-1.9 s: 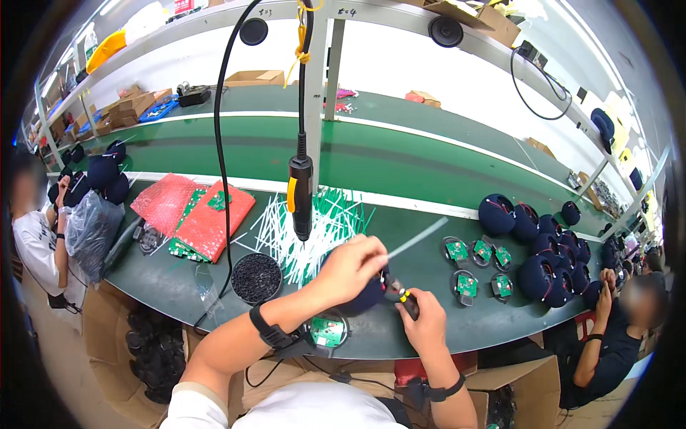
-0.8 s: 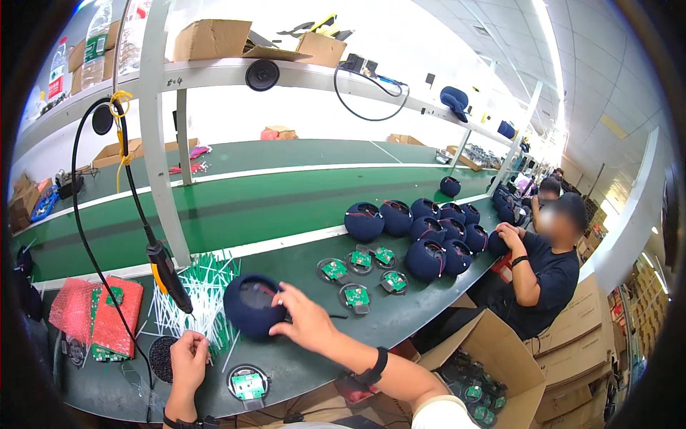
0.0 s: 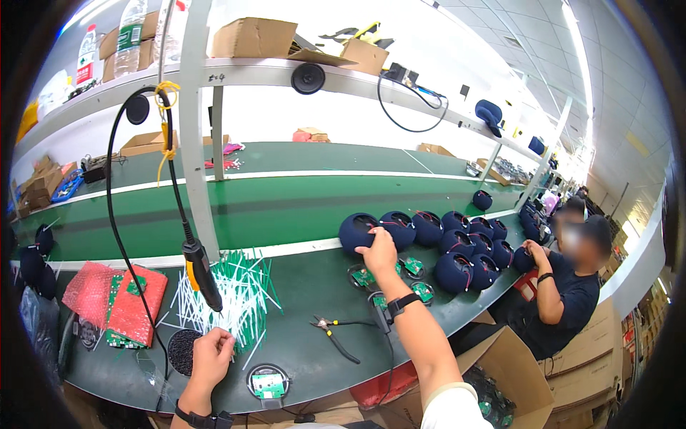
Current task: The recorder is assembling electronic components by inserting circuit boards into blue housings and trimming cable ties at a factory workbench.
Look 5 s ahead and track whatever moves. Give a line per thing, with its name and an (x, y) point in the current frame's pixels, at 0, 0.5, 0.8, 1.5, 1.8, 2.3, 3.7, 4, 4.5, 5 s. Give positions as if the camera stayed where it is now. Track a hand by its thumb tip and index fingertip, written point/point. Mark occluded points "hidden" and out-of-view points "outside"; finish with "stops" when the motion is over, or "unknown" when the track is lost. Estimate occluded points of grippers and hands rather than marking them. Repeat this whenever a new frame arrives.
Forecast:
white cable tie tail: hidden hidden (262, 337) (281, 334) (305, 345) (311, 347) (254, 351) stops
left hand: (231, 340)/(230, 342) (233, 342)/(232, 343) (242, 350)/(240, 349) (247, 356)/(248, 355) (211, 377)/(215, 381) unknown
right hand: (358, 250)/(373, 233) (344, 260)/(357, 237) (263, 337)/(260, 332) (283, 330)/(280, 332) (307, 338)/(304, 340) (314, 343)/(314, 343) (281, 302)/(282, 297) (305, 377)/(296, 362) (289, 385)/(281, 372) (239, 294)/(239, 253)

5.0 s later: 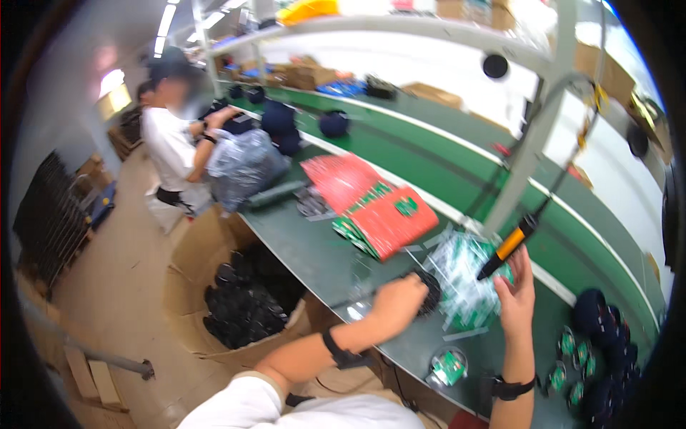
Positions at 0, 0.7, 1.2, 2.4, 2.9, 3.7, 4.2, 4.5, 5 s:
black and orange electric screwdriver: (509, 246) (517, 315) (523, 335) (512, 340) (518, 342) (514, 341) (515, 345) (512, 346) (510, 326)
left hand: (417, 301)/(417, 296) (430, 306)/(432, 299) (436, 361)/(442, 356) (440, 366)/(448, 359) (446, 369)/(450, 360) (445, 366)/(455, 351) (446, 367)/(455, 353) (444, 368)/(454, 351) (443, 365)/(450, 350)
right hand: (497, 282)/(522, 250) (509, 308)/(511, 291) (559, 339)/(506, 315) (561, 354)/(508, 319) (528, 351)/(506, 316) (493, 330)/(500, 318) (487, 333)/(496, 324) (479, 332)/(489, 328) (483, 321)/(493, 308)

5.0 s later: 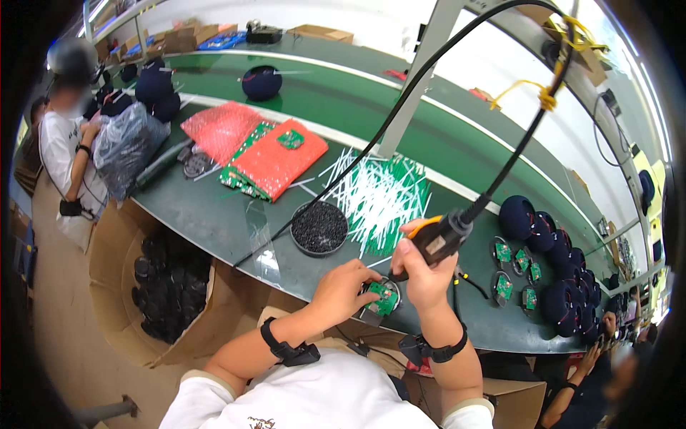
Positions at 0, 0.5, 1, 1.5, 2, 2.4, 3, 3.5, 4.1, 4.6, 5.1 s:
black and orange electric screwdriver: (434, 242) (476, 180) stops
green circuit board on black disc: (383, 297) (378, 295) (429, 296) (500, 286) (499, 287) (531, 293) (528, 294) (537, 345) (494, 414) hidden hidden
green circuit board on black disc: (503, 287) (503, 287) (503, 287) (503, 287) (501, 289) (531, 295) (530, 297) (541, 347) hidden hidden hidden
green circuit board on black disc: (528, 298) (528, 298) (528, 298) (528, 298) (528, 298) (528, 298) (526, 301) (536, 351) hidden hidden hidden
left hand: (375, 297)/(377, 280) (370, 287)/(367, 277) (365, 283)/(363, 281) (369, 295)/(368, 293) (369, 295)/(367, 294) (368, 296)/(368, 294) (369, 295)/(367, 294) (363, 292)/(363, 291) (359, 288)/(358, 289) (361, 290)/(362, 291) (371, 299)/(369, 298)
right hand: (399, 242)/(407, 226) (398, 306)/(405, 282) (441, 306)/(450, 295) (507, 291)/(515, 288) (490, 291)/(512, 285) (524, 295)/(541, 293) (514, 302)/(539, 290) (522, 350)/(548, 348) (489, 409)/(501, 414) (494, 395)/(507, 396) (522, 274)/(537, 270)

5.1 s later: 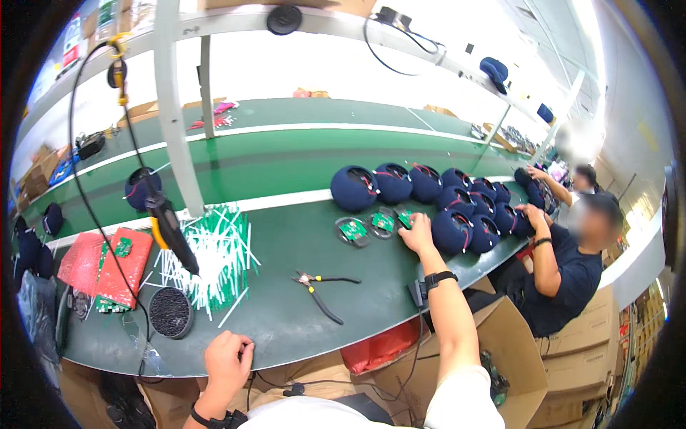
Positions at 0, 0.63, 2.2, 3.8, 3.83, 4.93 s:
green circuit board on black disc: (353, 230) (353, 230) (346, 228) (469, 203) (469, 204) hidden
green circuit board on black disc: (382, 223) (382, 223) (347, 222) (470, 198) (470, 198) hidden
green circuit board on black disc: (406, 220) (383, 215) (351, 217) (470, 192) (470, 192) hidden
right hand: (401, 230)/(414, 216) (372, 225)/(392, 211) (343, 236)/(357, 209) (466, 186)/(476, 183) (467, 182)/(478, 177) (310, 235)/(318, 236)

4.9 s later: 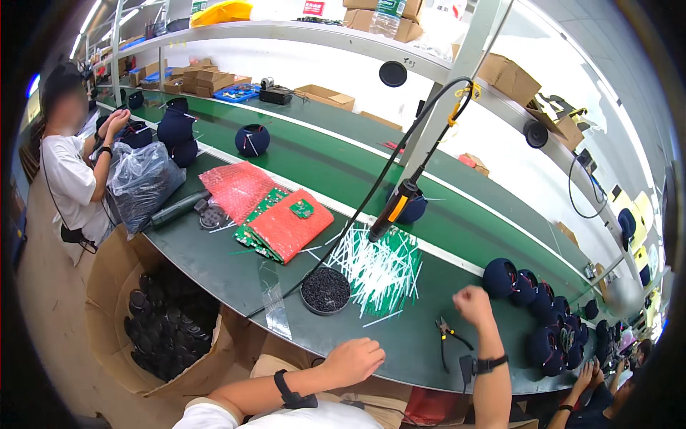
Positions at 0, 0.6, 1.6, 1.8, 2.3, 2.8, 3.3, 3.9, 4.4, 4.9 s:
navy round speaker housing: (408, 205) (429, 217) (416, 322) (413, 326) (436, 329) (414, 324) (413, 323) (419, 317) (437, 317) (528, 317)
black and yellow cutting pliers: (446, 332) (446, 332) (446, 332) (446, 332) (446, 332) (448, 351) (423, 358) (448, 335) (452, 330) (452, 330)
white cable tie tail: hidden hidden hidden (448, 345) (472, 332) (468, 341) (469, 328) hidden hidden hidden
left hand: (381, 362)/(379, 358) (377, 358)/(378, 354) (405, 360)/(416, 344) (415, 355)/(424, 339) (413, 327)/(426, 319) (415, 354)/(426, 338) (416, 354)/(426, 338) (422, 330)/(426, 324) (369, 318)/(379, 311) (356, 341)/(360, 340)
right hand: (454, 294)/(458, 299) (445, 225)/(452, 221) (413, 360)/(423, 343) (425, 352)/(432, 342) (459, 339)/(470, 329) (443, 365)/(455, 349) (424, 369)/(431, 354) (436, 350)/(457, 334) (418, 346)/(440, 330) (518, 330)/(534, 322)

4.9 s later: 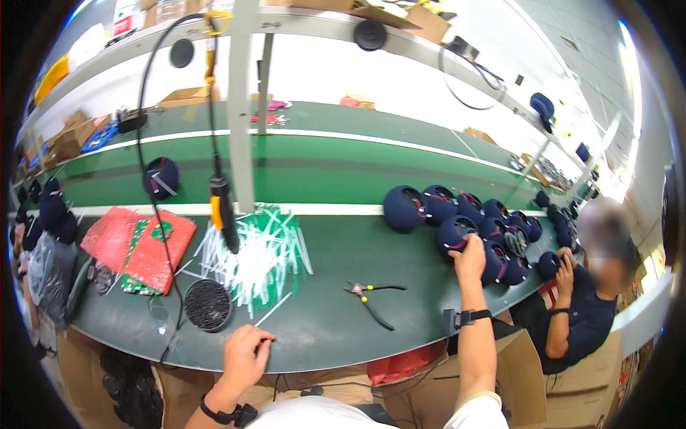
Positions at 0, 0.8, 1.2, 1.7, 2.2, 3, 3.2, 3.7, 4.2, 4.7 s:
navy round speaker housing: (161, 178) (158, 177) (169, 177) (183, 333) (291, 328) (291, 321) (291, 321) (290, 321) (290, 321) (299, 326)
black and yellow cutting pliers: (363, 292) (363, 292) (363, 292) (363, 292) (363, 292) (364, 333) (354, 342) (351, 342) (343, 339) (370, 311)
white cable tie tail: (164, 186) (173, 187) (185, 181) (213, 391) (367, 333) (362, 310) (361, 308) (362, 306) (369, 311) (342, 303)
left hand: (267, 342)/(269, 340) (159, 188)/(159, 180) (173, 186)/(168, 175) (227, 381)/(199, 362) (325, 342)/(323, 331) (325, 346)/(326, 324) (325, 345)/(327, 322) (326, 344)/(327, 322) (330, 342)/(328, 324) (301, 320)/(300, 317)
right hand: (453, 253)/(468, 239) (371, 305)/(374, 282) (377, 313)/(393, 287) (343, 342)/(348, 315) (336, 332)/(337, 329) (368, 346)/(371, 324) (355, 354)/(355, 330) (354, 354)/(352, 329) (346, 352)/(344, 327) (363, 323)/(371, 302)

